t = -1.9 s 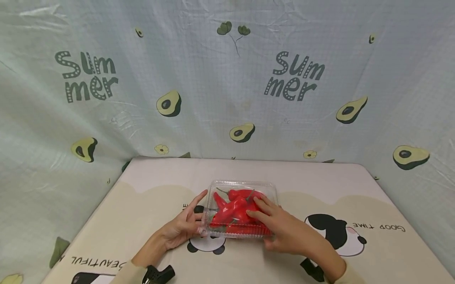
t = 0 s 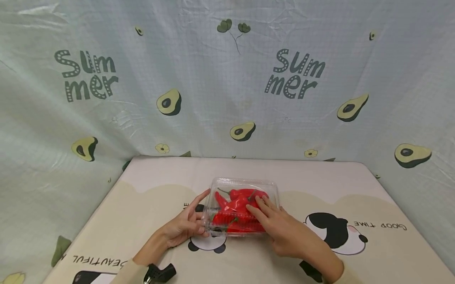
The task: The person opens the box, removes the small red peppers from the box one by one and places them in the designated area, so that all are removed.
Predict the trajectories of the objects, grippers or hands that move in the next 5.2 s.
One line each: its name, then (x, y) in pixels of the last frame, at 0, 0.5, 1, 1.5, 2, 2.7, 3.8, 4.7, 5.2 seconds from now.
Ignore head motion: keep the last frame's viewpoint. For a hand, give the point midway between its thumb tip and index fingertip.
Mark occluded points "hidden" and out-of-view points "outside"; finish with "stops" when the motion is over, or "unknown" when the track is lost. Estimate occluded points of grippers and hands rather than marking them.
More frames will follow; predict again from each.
right hand: (255, 222) (257, 222) (259, 220) (260, 219) (263, 215) (276, 180) (276, 161) (273, 172) (272, 176)

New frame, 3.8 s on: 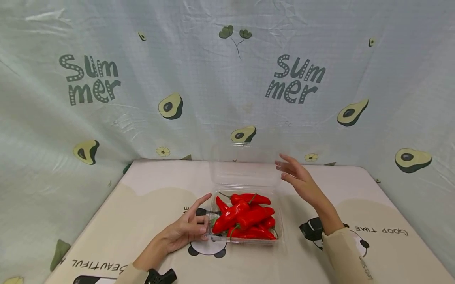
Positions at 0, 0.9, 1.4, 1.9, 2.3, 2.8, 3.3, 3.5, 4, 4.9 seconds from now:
right hand: (277, 165) (274, 175) (273, 179) (273, 180) (273, 183) (272, 185) (272, 184) (272, 184) (270, 182) (252, 213)

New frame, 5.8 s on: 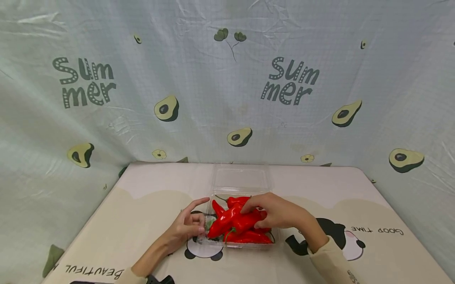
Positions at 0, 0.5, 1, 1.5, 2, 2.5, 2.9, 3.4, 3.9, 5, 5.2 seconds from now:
small red pepper: (250, 220) (249, 221) (250, 221) (252, 218) (264, 200) (276, 186) (282, 183) (294, 175) (302, 168) (297, 177) (296, 179)
right hand: (245, 222) (244, 222) (246, 224) (248, 220) (258, 200) (272, 188) (277, 180) (289, 169) (299, 161) (295, 172) (294, 175)

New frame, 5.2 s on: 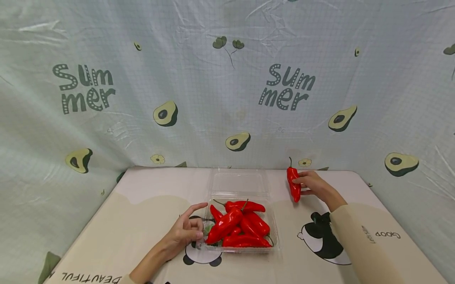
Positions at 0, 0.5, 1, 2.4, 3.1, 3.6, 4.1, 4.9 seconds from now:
right hand: (292, 178) (290, 182) (290, 184) (289, 182) (292, 177) (284, 172) (255, 187) (220, 218)

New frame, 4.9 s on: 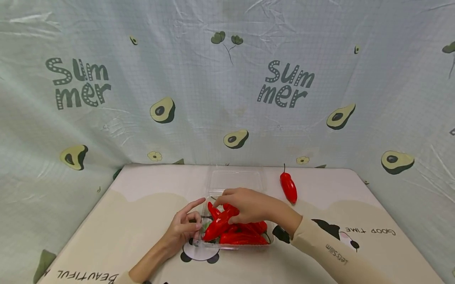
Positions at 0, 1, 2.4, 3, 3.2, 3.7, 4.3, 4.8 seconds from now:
small red pepper: (221, 222) (218, 224) (219, 222) (221, 216) (221, 210) (224, 197) (241, 185) (256, 185)
right hand: (218, 216) (215, 226) (218, 225) (218, 218) (217, 213) (218, 197) (235, 185) (249, 181)

